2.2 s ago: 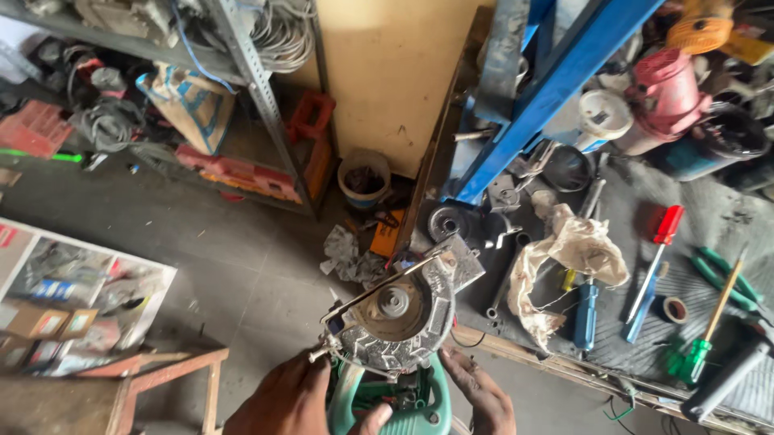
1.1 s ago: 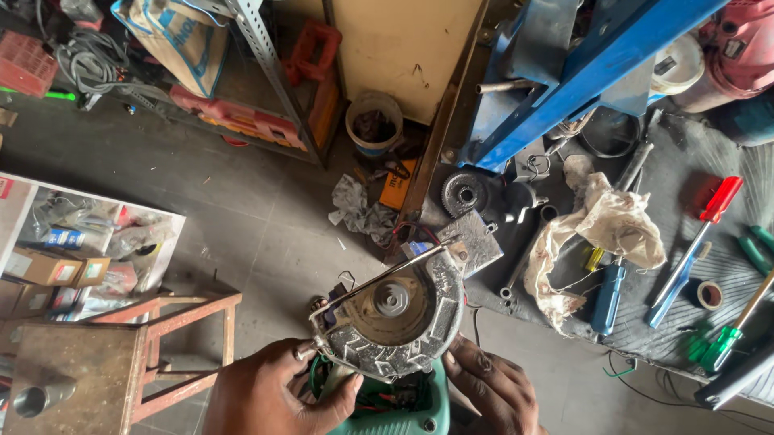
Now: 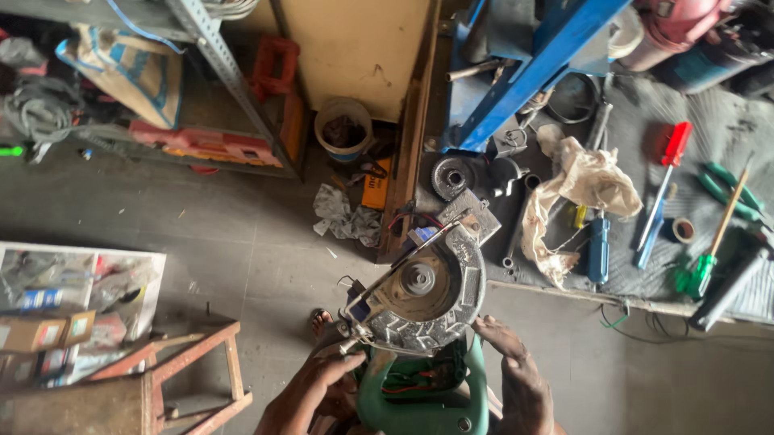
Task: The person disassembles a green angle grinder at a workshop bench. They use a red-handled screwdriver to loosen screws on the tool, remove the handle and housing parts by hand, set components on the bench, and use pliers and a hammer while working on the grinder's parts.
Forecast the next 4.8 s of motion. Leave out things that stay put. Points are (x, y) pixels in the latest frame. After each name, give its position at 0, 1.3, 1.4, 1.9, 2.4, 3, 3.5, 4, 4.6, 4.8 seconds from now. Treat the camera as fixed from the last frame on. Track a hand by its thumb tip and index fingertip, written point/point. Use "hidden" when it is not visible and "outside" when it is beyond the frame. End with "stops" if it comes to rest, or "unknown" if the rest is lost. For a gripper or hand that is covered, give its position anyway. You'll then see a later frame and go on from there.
green power cutter with metal blade guard: (418, 302) (417, 297) (417, 296) (419, 291) (418, 289) (419, 289) (424, 297) (428, 307) (433, 293) (435, 285)
green plastic handle cover: (423, 414) (407, 413) (411, 412) (404, 402) (406, 399) (406, 399) (412, 411) (429, 413) (427, 423) (423, 400)
left hand: (372, 418)/(362, 355) (367, 406)/(355, 335) (374, 389)/(358, 327) (376, 356)/(358, 322) (374, 347)/(352, 320) (376, 340)/(351, 316) (383, 348)/(355, 341) (401, 367)/(360, 333) (395, 374)/(362, 332) (388, 349)/(366, 325)
right hand: (479, 415)/(510, 362) outside/(479, 340) outside/(480, 340) (425, 430)/(468, 343) (422, 430)/(467, 340) outside/(468, 337) (443, 362)/(465, 354) (459, 353)/(472, 343) (455, 358)/(484, 366) (457, 345)/(489, 364)

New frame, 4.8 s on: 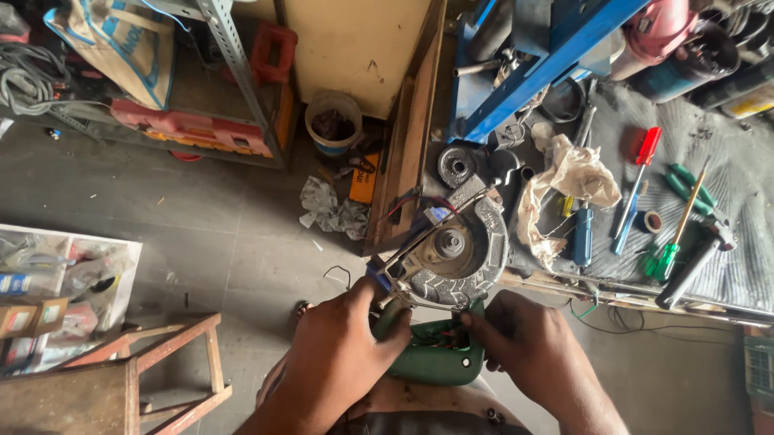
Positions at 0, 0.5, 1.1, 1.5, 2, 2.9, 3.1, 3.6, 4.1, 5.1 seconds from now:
green power cutter with metal blade guard: (445, 261) (448, 255) (469, 244) (454, 248) (441, 258) (433, 280) (432, 285) (433, 286) (429, 277) (423, 250)
green plastic handle cover: (435, 365) (441, 363) (460, 364) (444, 355) (436, 365) (425, 377) (426, 381) (430, 383) (437, 395) (438, 355)
left hand: (405, 318)/(382, 297) (408, 322)/(384, 288) (426, 319)/(399, 305) (423, 311)/(400, 289) (412, 322)/(392, 314) (402, 330)/(394, 316) (397, 337)/(371, 320) (399, 333)/(378, 302) (398, 373)/(377, 355) (403, 374)/(376, 314)
right hand: (464, 317)/(491, 335) (473, 314)/(486, 331) (496, 310)/(500, 320) (475, 306)/(501, 292) (474, 311)/(488, 303) (466, 326)/(465, 315) (466, 332)/(468, 323) (459, 334)/(473, 336) (476, 356)/(485, 361) (478, 300)/(473, 270)

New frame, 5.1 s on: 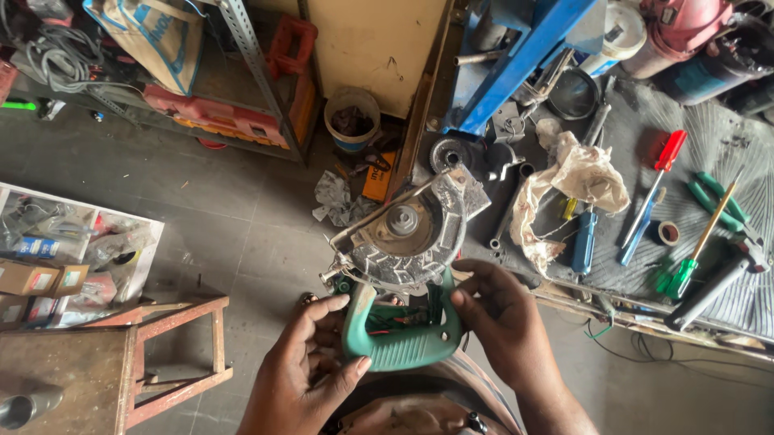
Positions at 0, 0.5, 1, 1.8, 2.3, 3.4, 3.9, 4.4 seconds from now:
green power cutter with metal blade guard: (404, 240) (406, 244) (400, 245) (403, 254) (411, 263) (402, 259) (406, 252) (404, 250)
green plastic handle cover: (405, 350) (455, 365) (526, 334) (585, 373) outside (334, 393) (343, 383) (343, 377)
left hand: (364, 365)/(346, 301) (350, 346)/(349, 318) (374, 342)/(363, 313) (370, 353)/(353, 322) (349, 366)/(351, 326) (304, 326)/(322, 301) (316, 301)/(334, 286) (307, 299)/(343, 287)
right hand: (455, 297)/(455, 267) (505, 350)/(505, 314) (557, 330)/(537, 290) (579, 341)/(554, 296) (488, 404)/(482, 368) (368, 367)/(383, 340) (371, 360)/(380, 338) (374, 356)/(381, 333)

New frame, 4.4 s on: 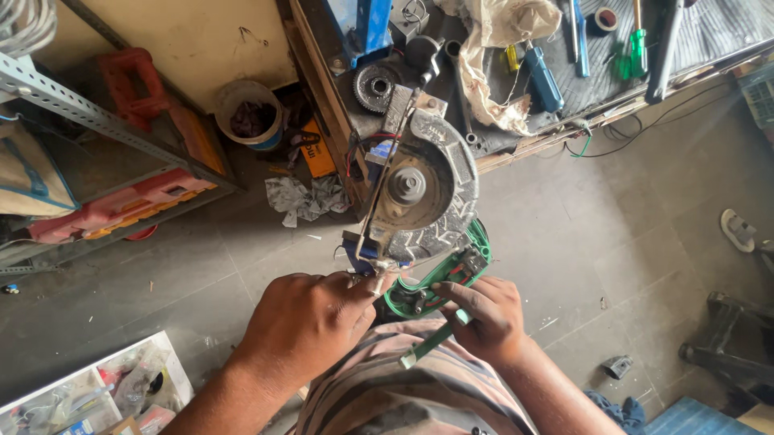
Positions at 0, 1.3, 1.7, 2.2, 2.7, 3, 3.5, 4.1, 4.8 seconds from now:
green plastic handle cover: (437, 340) (445, 320) (510, 322) (503, 301) (473, 291) (470, 293) (476, 282) (484, 285) (489, 283)
left hand: (363, 305)/(385, 273) (396, 293)/(376, 268) (471, 372)/(416, 293) (463, 346)/(415, 281) (436, 337)/(415, 290) (428, 324)/(400, 299) (466, 322)/(450, 278) (469, 331)/(444, 298) (441, 327)/(471, 299)
right hand: (447, 305)/(441, 283) (464, 320)/(470, 314) (513, 260)/(500, 218) (534, 243)/(520, 223) (487, 218)/(475, 212) (477, 213)/(466, 203) (503, 188)/(466, 199) (496, 185)/(424, 226) (507, 207)/(449, 242)

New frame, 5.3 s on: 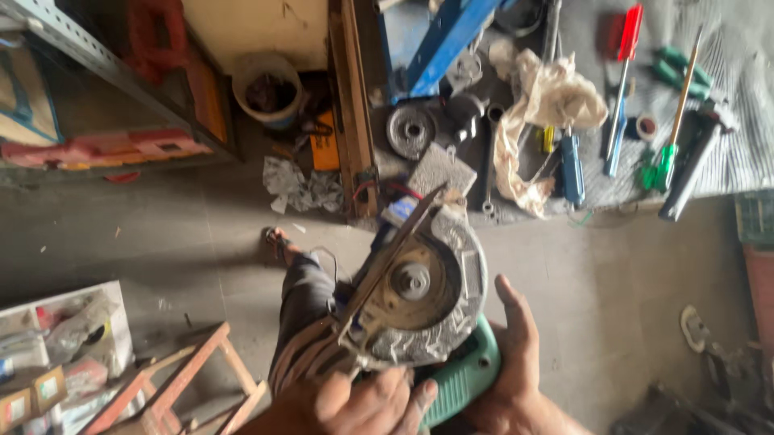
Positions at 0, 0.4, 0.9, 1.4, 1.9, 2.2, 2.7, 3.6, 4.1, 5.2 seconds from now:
green power cutter with metal blade guard: (416, 295) (411, 293) (417, 268) (415, 269) (408, 290) (404, 288) (397, 280) (412, 257) (417, 264) (444, 260)
green plastic handle cover: (462, 379) (444, 384) (449, 361) (438, 355) (429, 378) (419, 375) (414, 369) (425, 346) (436, 346) (464, 342)
left hand: (410, 394)/(421, 379) (389, 425)/(397, 403) (414, 350)/(367, 320) (393, 336)/(356, 327) (374, 375)/(360, 341) (366, 358)/(359, 340) (359, 351)/(361, 346) (351, 347)/(354, 333) (377, 333)/(372, 342) (374, 348)/(411, 321)
right hand: (504, 280)/(428, 299) (487, 283)/(424, 305) (488, 272)/(438, 291) (493, 273)/(425, 281) (503, 335)/(441, 315) (470, 359)/(437, 343) (466, 302)/(436, 297) (433, 386)/(402, 337) (384, 357)/(380, 308) (381, 346)/(411, 336)

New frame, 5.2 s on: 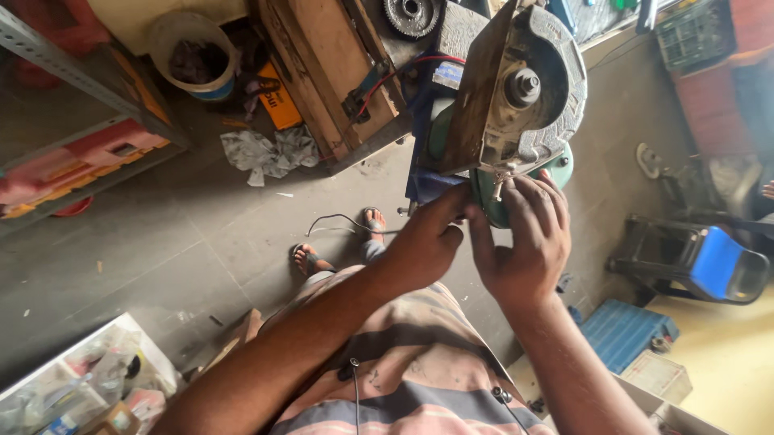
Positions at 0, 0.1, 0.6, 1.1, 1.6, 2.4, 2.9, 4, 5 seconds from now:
green power cutter with metal blade guard: (502, 111) (502, 107) (504, 114) (500, 117) (465, 133) (395, 178) (519, 113) (489, 114) (490, 111)
green plastic handle cover: (532, 184) (535, 182) (509, 207) (503, 201) (502, 190) (444, 241) (550, 188) (521, 188) (531, 188)
claw hammer with dark handle: (647, 12) (647, 12) (647, 12) (647, 12) (647, 12) outside (712, 2) (520, 273) (437, 241)
left hand: (453, 226)/(480, 186) (462, 219)/(486, 188) (476, 223)/(478, 194) (442, 223)/(470, 203) (432, 233)/(458, 217) (367, 261)/(358, 232) (484, 235)/(489, 222) (443, 279)/(450, 244) (391, 263)/(395, 232)
right hand: (475, 205)/(504, 178) (480, 198)/(500, 182) (486, 218)/(509, 188) (482, 217)/(493, 200) (455, 234)/(465, 202) outside (624, 54)/(627, 49) (479, 191)/(459, 185) (472, 194)/(450, 186)

